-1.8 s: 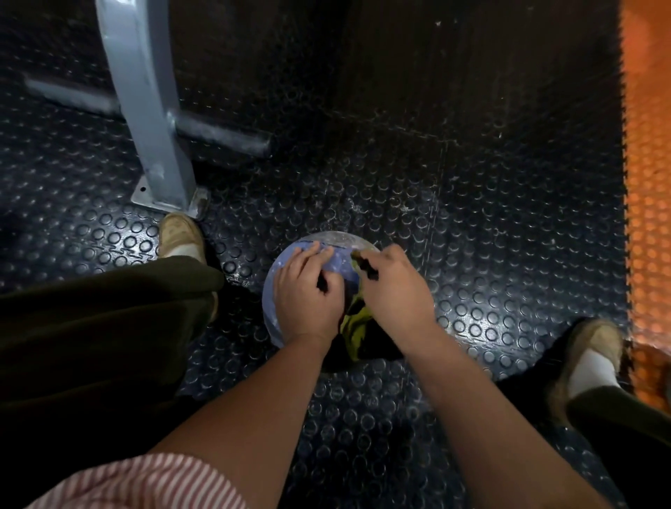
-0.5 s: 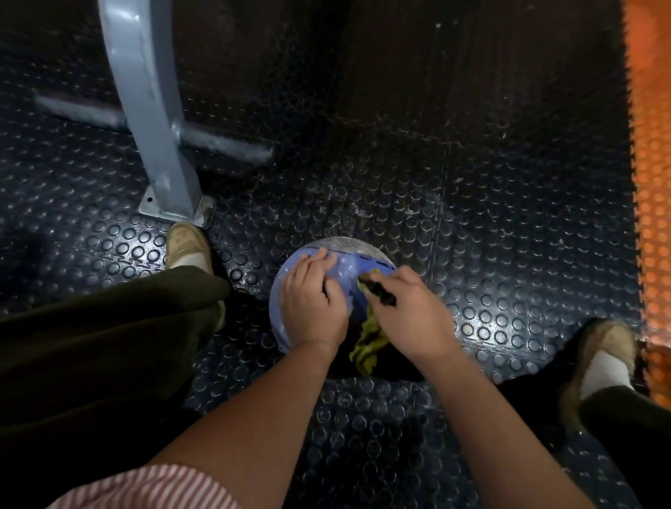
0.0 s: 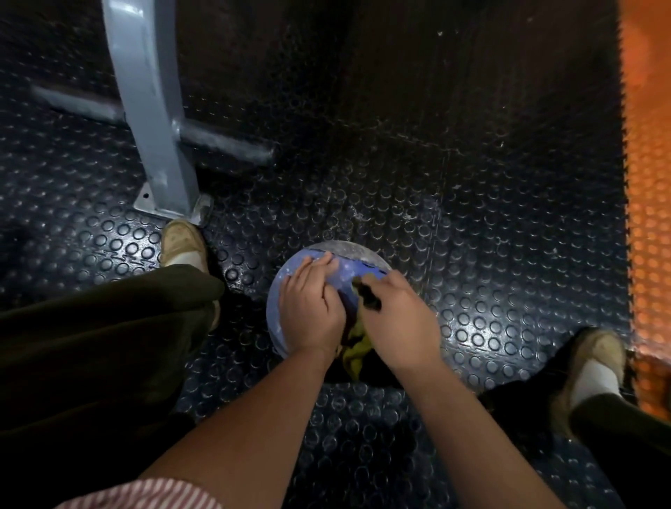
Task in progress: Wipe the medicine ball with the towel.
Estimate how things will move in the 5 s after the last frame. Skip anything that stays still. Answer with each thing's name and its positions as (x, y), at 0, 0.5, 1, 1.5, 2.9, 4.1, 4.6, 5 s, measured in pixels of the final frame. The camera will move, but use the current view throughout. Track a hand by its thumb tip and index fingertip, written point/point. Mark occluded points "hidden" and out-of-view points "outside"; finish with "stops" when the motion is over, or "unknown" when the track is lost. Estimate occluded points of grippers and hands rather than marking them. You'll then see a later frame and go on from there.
black and yellow towel: (367, 340) (367, 332) (374, 322) (362, 324) (346, 386) (355, 354) (362, 365) (367, 325)
left hand: (321, 283)/(335, 264) (322, 280)/(334, 262) (330, 280)/(339, 263) (330, 271)/(331, 258) (328, 344)/(340, 250) (330, 337)/(340, 252) (333, 332)/(329, 247) (349, 349)/(333, 249)
right hand: (363, 290)/(357, 288) (363, 278)/(358, 285) (367, 260)/(361, 271) (365, 259)/(355, 258) (358, 371)/(345, 337) (370, 311)/(366, 286) (374, 319)/(361, 293) (376, 271)/(369, 269)

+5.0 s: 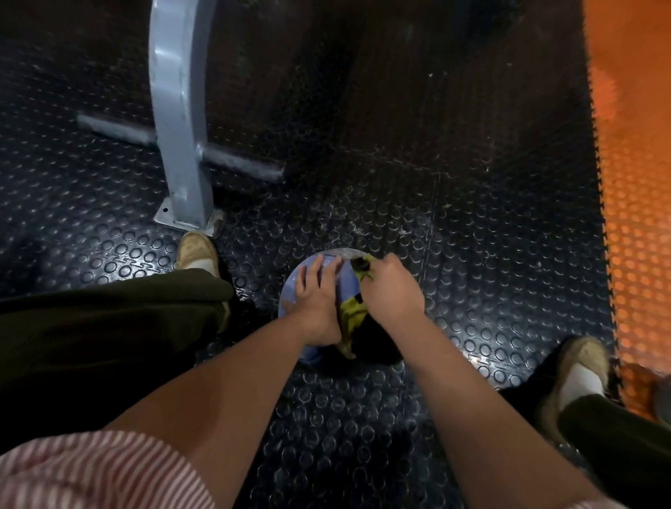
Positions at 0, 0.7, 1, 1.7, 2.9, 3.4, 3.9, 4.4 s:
black and yellow towel: (365, 320) (359, 347) (365, 322) (365, 328) (369, 342) (364, 354) (362, 354) (367, 323)
left hand: (349, 343)/(335, 253) (337, 330)/(341, 256) (354, 350)/(341, 258) (348, 339)/(349, 254) (349, 349)/(347, 260) (345, 339)/(355, 260) (352, 335)/(349, 256) (355, 333)/(347, 256)
right hand: (373, 271)/(367, 271) (370, 308)/(363, 290) (372, 267)/(368, 266) (377, 287)/(373, 270) (382, 302)/(374, 281) (379, 327)/(368, 301) (375, 330)/(367, 304) (377, 273)/(373, 253)

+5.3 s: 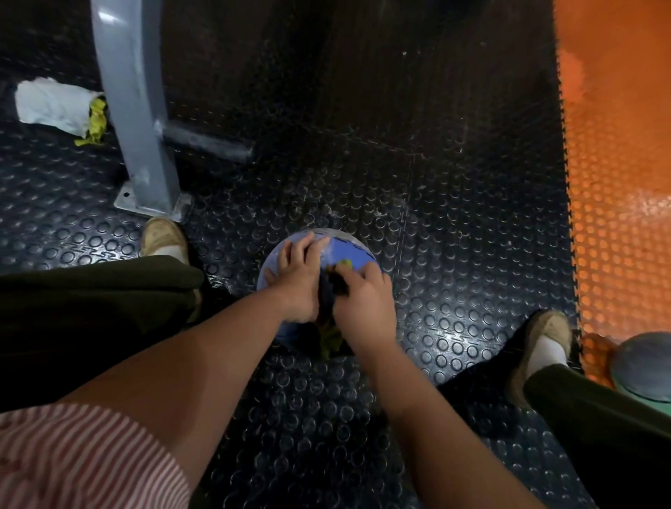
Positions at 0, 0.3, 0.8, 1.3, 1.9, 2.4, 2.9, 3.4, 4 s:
black and yellow towel: (333, 319) (332, 319) (345, 301) (353, 332) (353, 327) (356, 330) (356, 346) (345, 327) (349, 339)
left hand: (326, 313)/(324, 234) (321, 310)/(320, 233) (333, 310)/(319, 234) (323, 335)/(319, 237) (334, 335)/(327, 241) (324, 315)/(332, 241) (329, 319)/(333, 245) (330, 311)/(329, 240) (327, 318)/(324, 240)
right hand: (350, 288)/(339, 260) (346, 292)/(334, 266) (350, 249)/(342, 233) (368, 310)/(353, 278) (368, 289)/(361, 273) (362, 285)/(366, 287) (362, 305)/(363, 299) (352, 289)/(348, 284) (355, 302)/(358, 301)

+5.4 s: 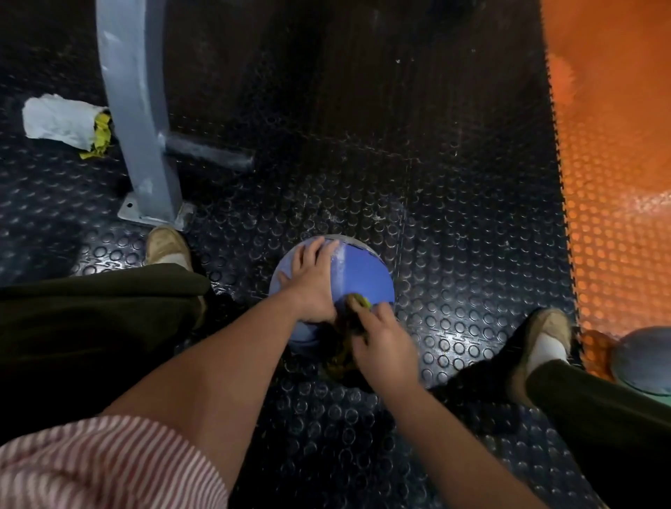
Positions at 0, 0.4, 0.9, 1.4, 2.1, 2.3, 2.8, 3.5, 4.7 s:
blue and gray medicine ball: (331, 295) (334, 297) (334, 293) (333, 292) (332, 294) (334, 296) (338, 304) (333, 306) (338, 311)
black and yellow towel: (345, 346) (362, 308) (346, 353) (348, 319) (345, 319) (349, 327) (362, 317) (352, 338) (361, 341)
left hand: (336, 319)/(334, 239) (343, 324)/(329, 242) (339, 317)/(334, 236) (330, 311)/(329, 238) (326, 305)/(328, 239) (330, 315)/(333, 242) (337, 321)/(332, 242) (338, 324)/(318, 248) (351, 335)/(331, 250)
right hand: (358, 342)/(347, 310) (365, 255)/(358, 249) (361, 348)/(342, 323) (360, 284)/(348, 259) (359, 281)/(357, 264) (363, 289)/(361, 272) (373, 279)/(369, 278) (359, 300)/(342, 287) (372, 307)/(357, 288)

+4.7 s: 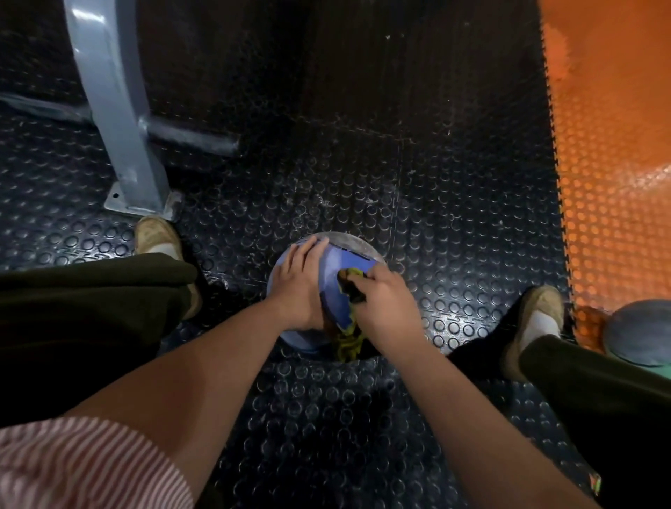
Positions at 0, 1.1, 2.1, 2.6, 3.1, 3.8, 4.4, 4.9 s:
black and yellow towel: (353, 324) (346, 307) (349, 319) (340, 301) (356, 283) (352, 309) (332, 332) (334, 341)
left hand: (344, 319)/(321, 234) (343, 292)/(324, 226) (338, 311)/(325, 224) (341, 299)/(324, 225) (357, 304)/(327, 227) (340, 315)/(318, 226) (325, 310)/(318, 226) (327, 322)/(324, 229)
right hand: (364, 290)/(349, 271) (351, 264)/(346, 252) (363, 284)/(354, 269) (344, 254)/(338, 235) (345, 234)/(348, 227) (359, 275)/(354, 253) (344, 327)/(335, 299) (349, 342)/(341, 317)

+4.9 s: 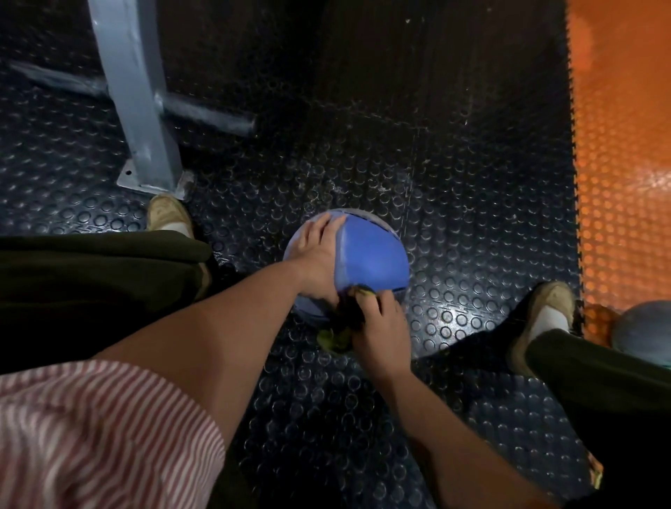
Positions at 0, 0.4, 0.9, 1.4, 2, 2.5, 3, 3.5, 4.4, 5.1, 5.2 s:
blue and gray medicine ball: (346, 271) (352, 271) (354, 269) (351, 270) (355, 271) (352, 272) (363, 294) (356, 297) (356, 294) stops
black and yellow towel: (345, 324) (360, 299) (359, 310) (353, 300) (353, 291) (383, 354) (391, 318) (374, 320) (364, 314) (362, 329) (368, 327)
left hand: (339, 306)/(339, 213) (353, 278)/(353, 212) (350, 288)/(345, 210) (348, 287)/(343, 211) (358, 279)/(344, 214) (349, 311)/(345, 212) (373, 314)/(367, 229) (365, 324)/(359, 235) (352, 306)/(357, 231) (346, 307)/(362, 228) (353, 308)/(362, 230)
right hand: (360, 326)/(353, 302) (371, 253)/(366, 237) (376, 282)/(364, 266) (365, 279)/(354, 254) (365, 237)/(356, 225) (387, 335)/(385, 314) (396, 279)/(395, 270) (386, 281)/(374, 270) (377, 260)/(364, 241) (377, 302)/(366, 276) (381, 287)/(370, 271)

